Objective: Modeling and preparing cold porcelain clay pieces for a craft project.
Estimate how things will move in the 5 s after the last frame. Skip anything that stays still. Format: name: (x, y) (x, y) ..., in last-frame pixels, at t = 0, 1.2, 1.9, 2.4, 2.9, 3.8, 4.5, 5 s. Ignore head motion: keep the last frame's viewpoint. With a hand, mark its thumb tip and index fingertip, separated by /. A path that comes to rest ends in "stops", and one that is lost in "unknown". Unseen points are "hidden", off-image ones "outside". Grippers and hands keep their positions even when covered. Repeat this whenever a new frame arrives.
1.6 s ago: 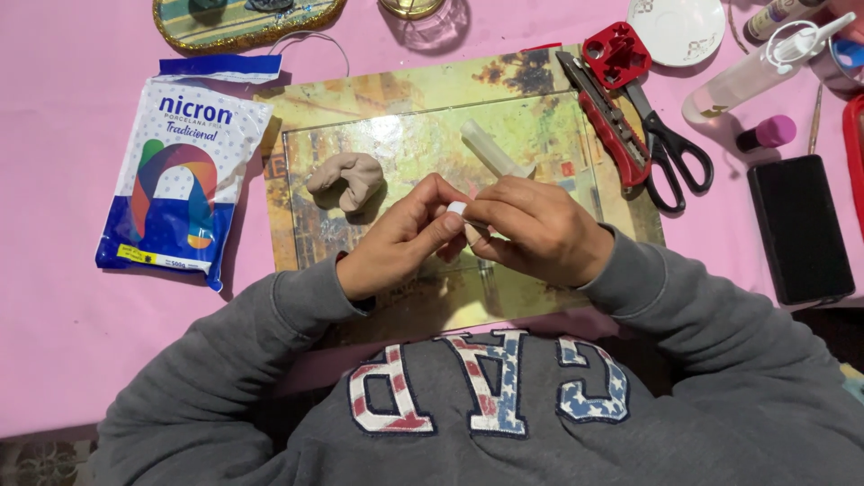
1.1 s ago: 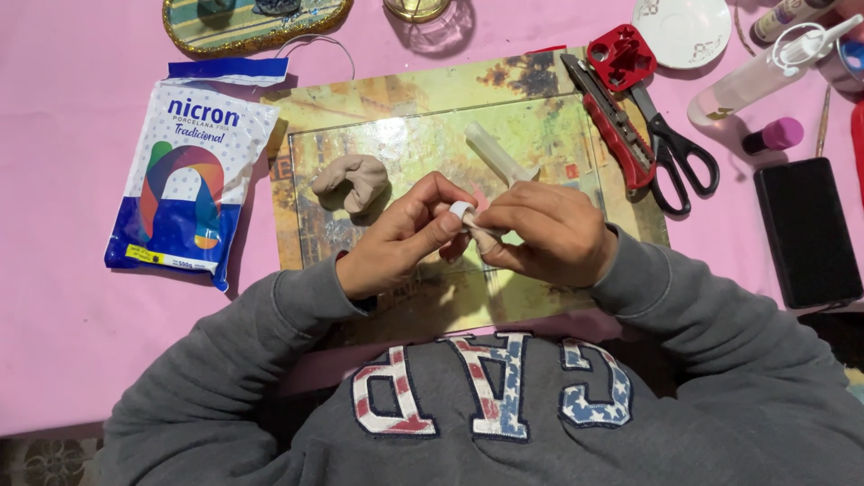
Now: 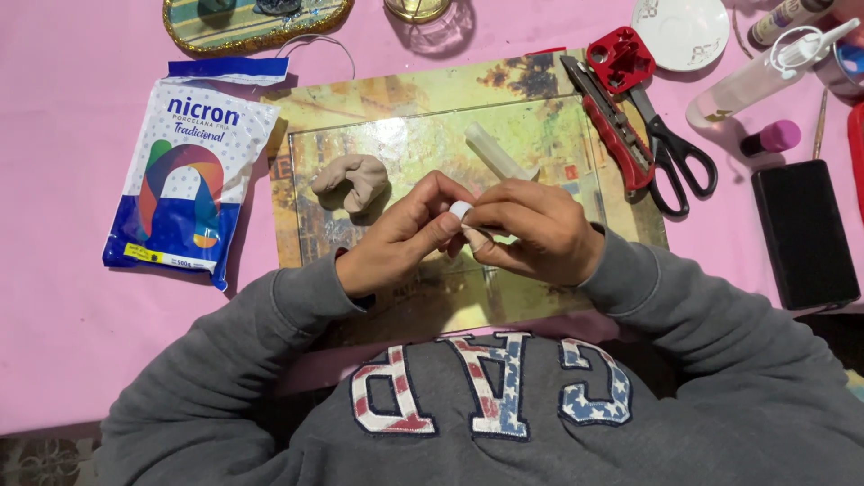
small metal nozzle tip: hidden (477, 208) (459, 215) hidden hidden hidden hidden hidden
left hand: (455, 216)/(474, 203) (431, 198)/(456, 181) (446, 210)/(451, 200) (466, 223)/(470, 185) (454, 211)/(463, 194) (464, 226)/(467, 195) (461, 226)/(460, 202) (468, 236)/(466, 212)
right hand: (472, 218)/(475, 221) (476, 207)/(472, 197) (469, 210)/(459, 201) (474, 199)/(467, 191) (468, 208)/(464, 197) (471, 215)/(473, 196) (471, 219)/(470, 205) (474, 220)/(475, 215)

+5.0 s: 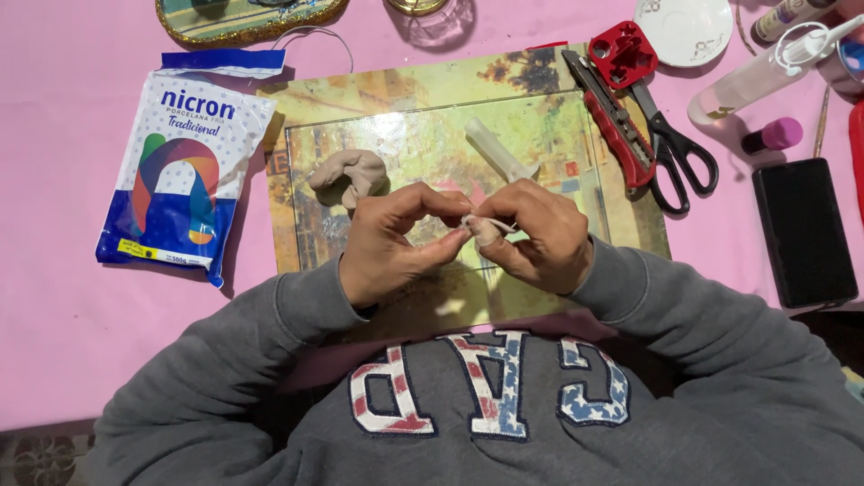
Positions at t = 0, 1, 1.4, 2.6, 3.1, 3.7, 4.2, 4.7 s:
left hand: (468, 235)/(467, 211) (462, 229)/(458, 207) (462, 229)/(455, 211) (469, 236)/(467, 210) (462, 219)/(469, 201) (464, 219)/(465, 205) (460, 221)/(470, 211) (467, 230)/(467, 216)
right hand: (475, 219)/(476, 215) (472, 227)/(470, 219) (477, 234)/(480, 217) (489, 196)/(480, 199) (477, 208)/(467, 193) (468, 209)/(460, 193) (470, 215)/(469, 201) (465, 227)/(469, 213)

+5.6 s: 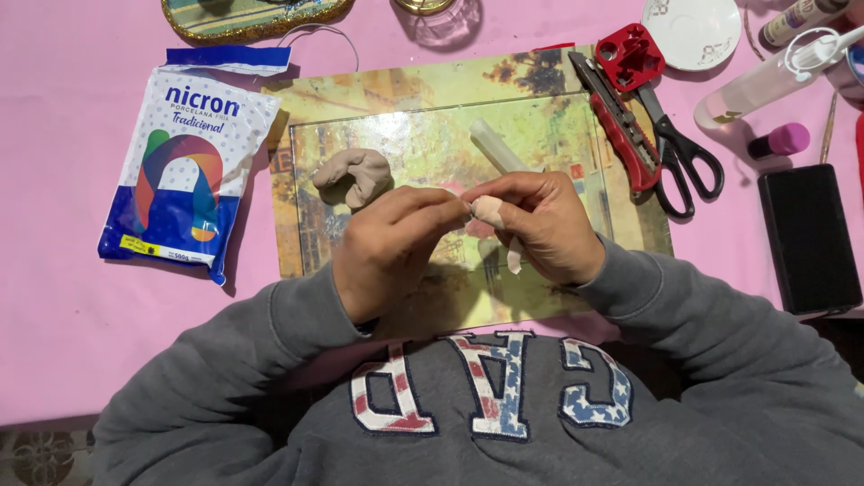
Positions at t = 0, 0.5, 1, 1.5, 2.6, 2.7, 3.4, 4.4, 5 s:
small metal nozzle tip: (468, 211) (468, 211) (466, 213) (470, 210) (456, 218) (463, 218) (482, 183) (464, 204) (464, 208)
beige clay lump: (356, 170) (356, 170) (356, 170) (356, 170) (356, 170) (356, 170) (376, 177) (341, 188) (341, 188)
left hand: (452, 209)/(470, 208) (454, 210)/(465, 207) (464, 208)/(469, 201) (475, 226)/(459, 208) (443, 213)/(457, 209) (448, 214)/(460, 205) (365, 156)/(370, 165) (465, 198)/(467, 193) (449, 209)/(467, 198)
right hand: (476, 205)/(470, 194) (479, 209)/(476, 199) (475, 216)/(473, 201) (482, 208)/(479, 194) (467, 225)/(466, 217) (471, 216)/(468, 205) (490, 178)/(492, 168) (471, 196)/(467, 194) (465, 214)/(466, 203)

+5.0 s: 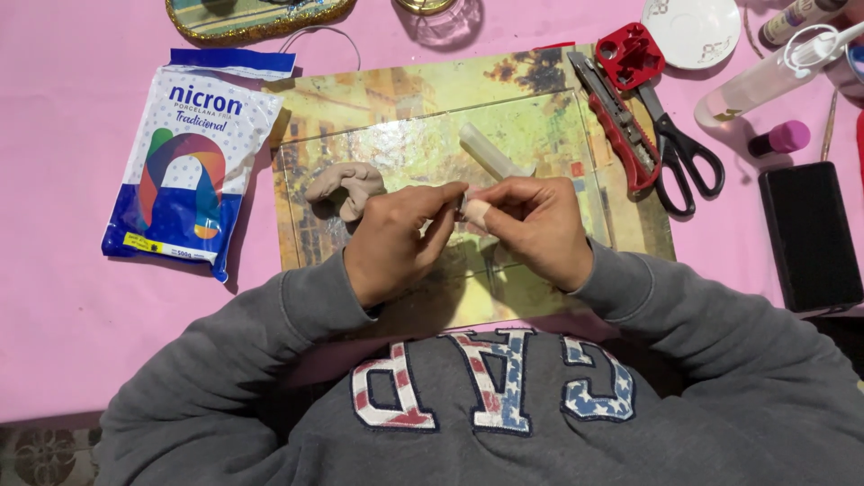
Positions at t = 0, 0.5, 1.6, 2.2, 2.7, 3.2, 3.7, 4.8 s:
small metal nozzle tip: (464, 204) hidden hidden (461, 196) (461, 196) (469, 180) (469, 180) (458, 191)
beige clay lump: (347, 184) (347, 184) (347, 184) (347, 184) (347, 184) (362, 183) (371, 183) (339, 178)
left hand: (449, 204)/(467, 194) (454, 206)/(460, 197) (452, 203)/(456, 197) (454, 198)/(459, 184) (437, 196)/(450, 181) (373, 176)/(385, 181) (351, 182)/(349, 177) (448, 195)/(454, 179)
right hand: (466, 210)/(467, 200) (469, 223)/(465, 209) (461, 218)/(466, 208) (468, 203)/(468, 195) (469, 195)/(465, 176) (479, 183)/(467, 157) (482, 187)/(468, 160) (470, 201)/(468, 182)

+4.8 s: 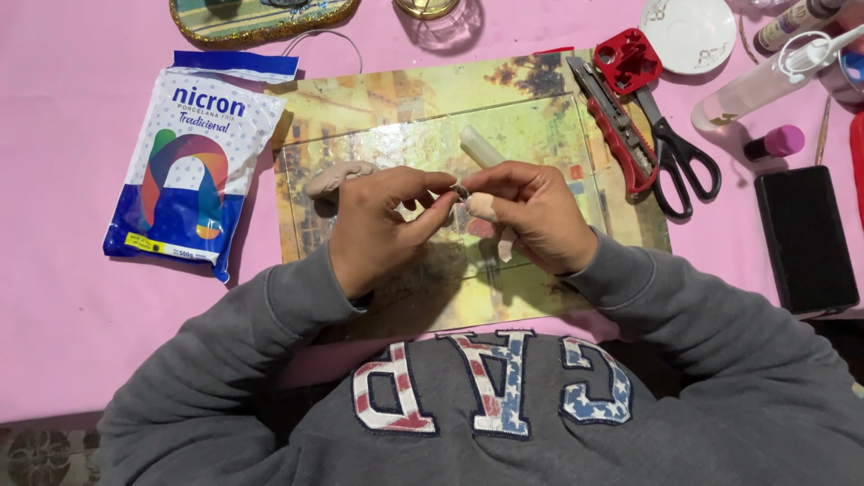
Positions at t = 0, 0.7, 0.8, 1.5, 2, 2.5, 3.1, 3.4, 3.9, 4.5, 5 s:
small metal nozzle tip: (460, 193) (459, 210) (461, 206) (468, 192) (465, 199) (465, 194) (468, 200) (470, 199) (467, 201) (471, 191) (477, 181)
beige clay lump: (339, 178) (339, 178) (339, 178) (369, 187) (363, 187) (353, 183) (332, 175) (332, 175) (332, 175) (332, 175) (375, 186)
left hand: (450, 197)/(456, 181) (454, 199)/(453, 196) (451, 198)/(454, 193) (351, 170)/(344, 186) (346, 176)/(338, 176) (372, 187)/(376, 187) (453, 200)/(465, 194) (449, 197)/(464, 192) (452, 190)/(468, 187) (424, 181)/(435, 183) (353, 175)/(354, 183)
right hand: (472, 203)/(470, 185) (470, 210)/(471, 201) (471, 205)/(470, 199) (476, 185)/(470, 181) (475, 193)/(468, 187) (479, 191)/(467, 176) (475, 191)/(472, 186) (474, 187)/(470, 183) (475, 189)/(472, 186) (479, 181)/(476, 174) (483, 179)/(484, 166)

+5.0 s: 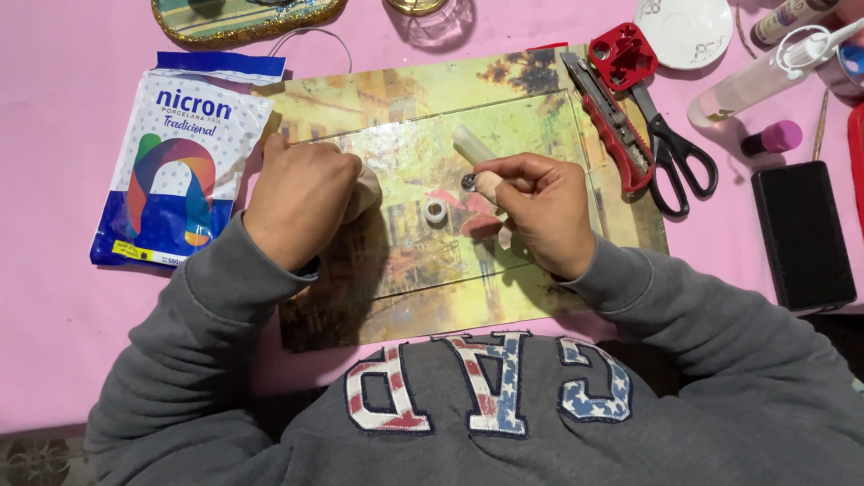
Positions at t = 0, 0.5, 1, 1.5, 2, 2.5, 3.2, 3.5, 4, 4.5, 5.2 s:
beige clay lump: (365, 189) (363, 186) (326, 186) (326, 186) (326, 186) (326, 186) (326, 186) (326, 186) (326, 186) (350, 191) (356, 190)
left hand: (344, 177)/(345, 185) (356, 186)/(350, 187) (458, 197)/(466, 163) (454, 182)/(460, 163) (462, 182)/(466, 173) (459, 184)/(464, 176) (463, 195)/(468, 191) (464, 196)/(466, 199) (467, 205)/(451, 210) (326, 184)/(320, 190) (335, 195)/(327, 186)
right hand: (476, 180)/(477, 167) (478, 184)/(479, 171) (466, 187)/(468, 171) (471, 179)/(468, 167) (471, 187)/(474, 171) (468, 199)/(472, 176) (481, 205)/(476, 180) (477, 210)/(477, 189) (475, 209)/(468, 190) (486, 199)/(475, 177) (478, 200)/(480, 182)

